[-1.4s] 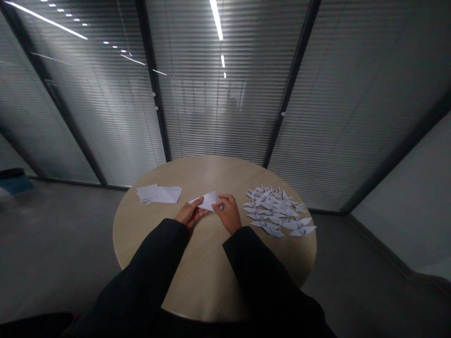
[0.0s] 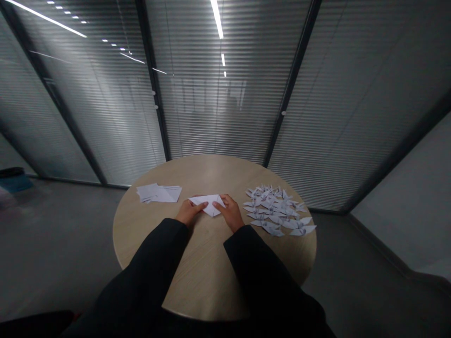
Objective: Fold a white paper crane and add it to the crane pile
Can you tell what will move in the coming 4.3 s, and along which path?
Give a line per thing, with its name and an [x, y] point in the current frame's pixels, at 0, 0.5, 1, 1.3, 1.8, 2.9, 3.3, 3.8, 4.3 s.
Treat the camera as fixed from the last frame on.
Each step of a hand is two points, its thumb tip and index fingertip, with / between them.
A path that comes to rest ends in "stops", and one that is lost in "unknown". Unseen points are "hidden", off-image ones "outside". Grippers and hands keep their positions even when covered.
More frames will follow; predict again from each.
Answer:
left hand: [210, 204]/[208, 199] [209, 203]/[205, 197] [209, 204]/[204, 197] [209, 204]/[204, 197] [208, 202]/[204, 196] [175, 185]/[182, 191] [207, 197]/[207, 201] [208, 200]/[208, 201] [210, 202]/[208, 205]

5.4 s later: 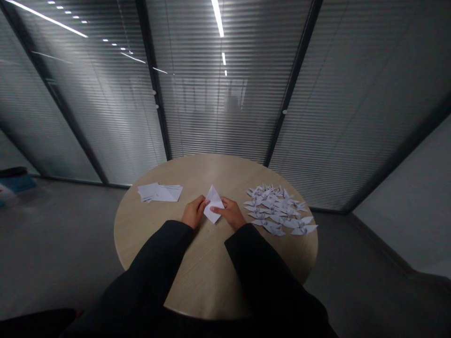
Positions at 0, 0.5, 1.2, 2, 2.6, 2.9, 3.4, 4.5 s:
white origami paper sheet: [213, 206] [213, 205] [207, 213] [206, 217] [208, 221] [201, 212] [217, 207] [210, 200]
left hand: [209, 201]/[207, 208] [209, 200]/[207, 207] [210, 202]/[208, 203] [199, 194]/[197, 204] [205, 196]/[203, 204] [194, 191]/[193, 198] [207, 199]/[203, 198] [214, 209]/[212, 205]
right hand: [210, 208]/[212, 203] [210, 209]/[212, 203] [206, 218]/[207, 213] [204, 223]/[205, 216] [209, 208]/[211, 213] [210, 207]/[212, 213] [225, 196]/[222, 199] [211, 208]/[213, 205]

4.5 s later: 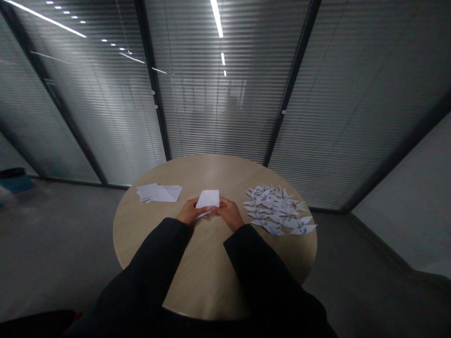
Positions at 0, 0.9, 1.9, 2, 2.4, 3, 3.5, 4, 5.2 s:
white origami paper sheet: [209, 200] [209, 199] [210, 202] [210, 202] [210, 203] [207, 206] [202, 206] [202, 207] [204, 210]
left hand: [213, 209]/[211, 205] [205, 200]/[204, 195] [208, 206]/[206, 190] [206, 204]/[206, 190] [201, 198]/[199, 188] [204, 197]/[205, 199] [200, 193]/[197, 203] [201, 193]/[202, 197] [208, 201]/[206, 198]
right hand: [210, 208]/[212, 205] [218, 199]/[218, 192] [213, 210]/[212, 200] [214, 211]/[213, 196] [213, 210]/[223, 186] [214, 203]/[213, 195] [216, 205]/[207, 201] [215, 207]/[204, 205] [209, 208]/[212, 213]

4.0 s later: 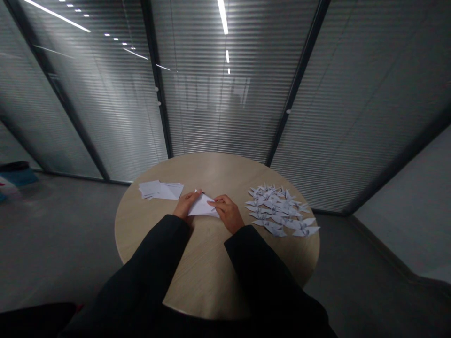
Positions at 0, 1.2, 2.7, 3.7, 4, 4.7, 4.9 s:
left hand: [203, 191]/[204, 195] [210, 200]/[208, 196] [193, 186]/[200, 198] [208, 197]/[205, 199] [210, 204]/[206, 200] [202, 197]/[195, 191] [202, 196]/[195, 190]
right hand: [216, 206]/[206, 203] [211, 207]/[213, 212] [208, 211]/[211, 215] [210, 210]/[213, 214] [210, 208]/[211, 209] [213, 207]/[213, 209] [215, 205]/[216, 207]

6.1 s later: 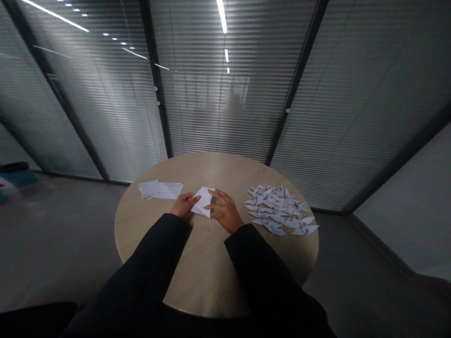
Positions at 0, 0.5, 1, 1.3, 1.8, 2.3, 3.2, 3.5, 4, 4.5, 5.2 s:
white origami paper sheet: [203, 202] [204, 199] [207, 197] [209, 201] [210, 200] [211, 202] [210, 205] [210, 205] [210, 204] [215, 202] [212, 201]
left hand: [203, 197]/[200, 200] [203, 197]/[201, 197] [206, 200]/[203, 197] [210, 205]/[205, 200] [210, 201]/[209, 206] [214, 205]/[214, 207] [212, 203]/[211, 210] [213, 204]/[212, 210] [216, 208]/[214, 211] [216, 214]/[213, 209] [204, 194]/[200, 193]
right hand: [214, 213]/[204, 210] [210, 213]/[209, 209] [211, 205]/[214, 204] [212, 204]/[214, 205] [215, 202]/[217, 204] [215, 202]/[218, 204] [215, 203]/[223, 197] [215, 203]/[223, 197] [214, 204]/[221, 197] [216, 201]/[223, 191] [212, 205]/[218, 197]

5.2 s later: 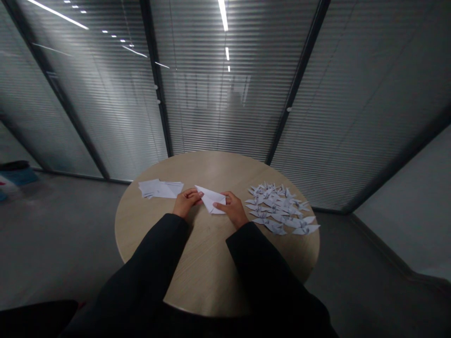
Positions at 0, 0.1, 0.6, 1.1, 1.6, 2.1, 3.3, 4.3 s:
white origami paper sheet: [213, 200] [213, 200] [212, 202] [210, 203] [209, 204] [208, 205] [213, 204] [214, 213]
left hand: [205, 194]/[200, 192] [205, 193]/[201, 192] [199, 188]/[199, 191] [197, 189]/[198, 191] [195, 186]/[195, 193] [187, 183]/[189, 192] [208, 192]/[208, 199] [213, 202]/[210, 208]

